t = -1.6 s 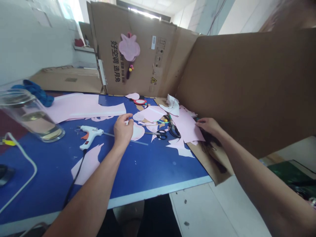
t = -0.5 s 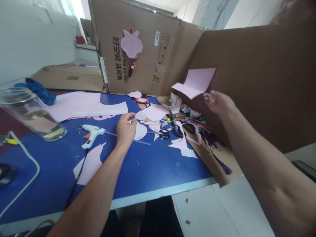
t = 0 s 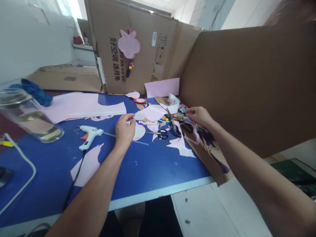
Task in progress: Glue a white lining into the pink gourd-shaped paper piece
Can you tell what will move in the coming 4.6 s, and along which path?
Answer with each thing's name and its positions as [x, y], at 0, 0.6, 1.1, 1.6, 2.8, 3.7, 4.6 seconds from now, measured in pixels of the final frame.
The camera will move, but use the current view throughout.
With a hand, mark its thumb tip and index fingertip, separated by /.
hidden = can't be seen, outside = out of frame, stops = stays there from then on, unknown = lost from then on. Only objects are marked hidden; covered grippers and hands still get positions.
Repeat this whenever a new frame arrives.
small yellow bead: [167, 120] [165, 120] [159, 115] [149, 126] hidden hidden [140, 123]
left hand: [132, 120]/[135, 116] [132, 121]/[135, 116] [138, 121]/[139, 117] [148, 125]/[149, 123] [143, 121]/[141, 123] [144, 120]/[142, 122] [145, 124]/[142, 120]
right hand: [186, 115]/[184, 114] [168, 120]/[164, 119] [161, 118]/[160, 117] [149, 130]/[144, 125] [208, 126]/[207, 126] [211, 122]/[209, 122] [206, 146]/[206, 148]

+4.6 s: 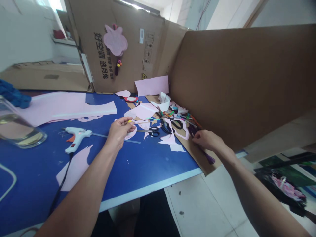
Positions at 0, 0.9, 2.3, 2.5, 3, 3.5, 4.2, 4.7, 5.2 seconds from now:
small yellow bead: [130, 122] [124, 126] [122, 121] [126, 123] [125, 121] [122, 121] [125, 122] stops
dark purple tassel: [194, 134] [145, 117] [139, 125] [139, 126] [136, 128] [144, 138] hidden hidden hidden
left hand: [136, 122]/[133, 119] [128, 122]/[128, 123] [130, 122]/[132, 120] [130, 126]/[134, 117] [135, 121]/[135, 122] [135, 119]/[131, 121] [130, 119]/[130, 119] [128, 122]/[126, 119] [137, 122]/[136, 118]
right hand: [195, 141]/[195, 142] [150, 104]/[152, 102] [140, 119]/[139, 115] [140, 118]/[139, 115] [136, 123]/[135, 119] [130, 128]/[130, 119] [135, 122]/[134, 125] [136, 119]/[137, 123] [135, 119]/[137, 124]

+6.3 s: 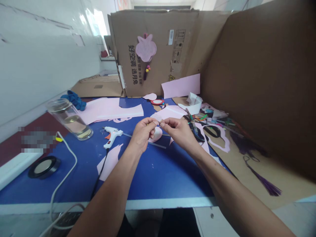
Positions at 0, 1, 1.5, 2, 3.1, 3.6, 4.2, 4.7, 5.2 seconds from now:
left hand: [160, 123]/[157, 124] [157, 125]/[156, 121] [167, 124]/[163, 123] [162, 122]/[157, 124] [160, 118]/[156, 123] [158, 122]/[157, 121] [156, 122]/[155, 119] [157, 123]/[154, 119] [157, 127]/[156, 124]

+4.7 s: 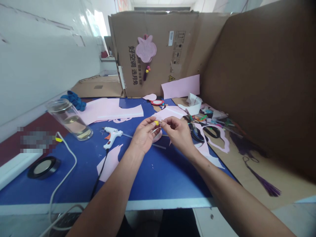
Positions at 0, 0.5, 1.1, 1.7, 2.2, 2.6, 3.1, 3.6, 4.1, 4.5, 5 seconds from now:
small yellow bead: [157, 123] [152, 131] hidden hidden [151, 131] [153, 129] [154, 122] [157, 123] [160, 123] stops
left hand: [157, 123]/[154, 119] [157, 127]/[156, 124] [162, 123]/[158, 124] [162, 122]/[158, 125] [155, 122]/[156, 123] [153, 128]/[154, 120] [154, 123]/[155, 121] [160, 125]/[160, 123] [161, 123]/[162, 127] [161, 123]/[162, 126] [159, 124]/[158, 124]

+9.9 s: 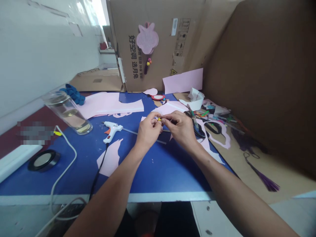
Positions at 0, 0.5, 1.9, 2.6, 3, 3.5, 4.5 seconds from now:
small yellow bead: [159, 120] hidden [164, 120] [158, 126] [160, 131] [163, 126] [161, 130]
dark purple tassel: hidden hidden [161, 123] [156, 135] [157, 137] [156, 133] [164, 138]
left hand: [162, 123]/[163, 118] [160, 122]/[162, 120] [152, 116]/[154, 118] [151, 113]/[153, 114] [157, 117]/[158, 118] [161, 115]/[162, 116] [166, 125]/[163, 126]
right hand: [164, 120]/[160, 120] [163, 120]/[160, 120] [159, 122]/[162, 120] [160, 119]/[160, 119] [157, 123]/[158, 123] [161, 118]/[165, 122] [161, 118]/[163, 122]

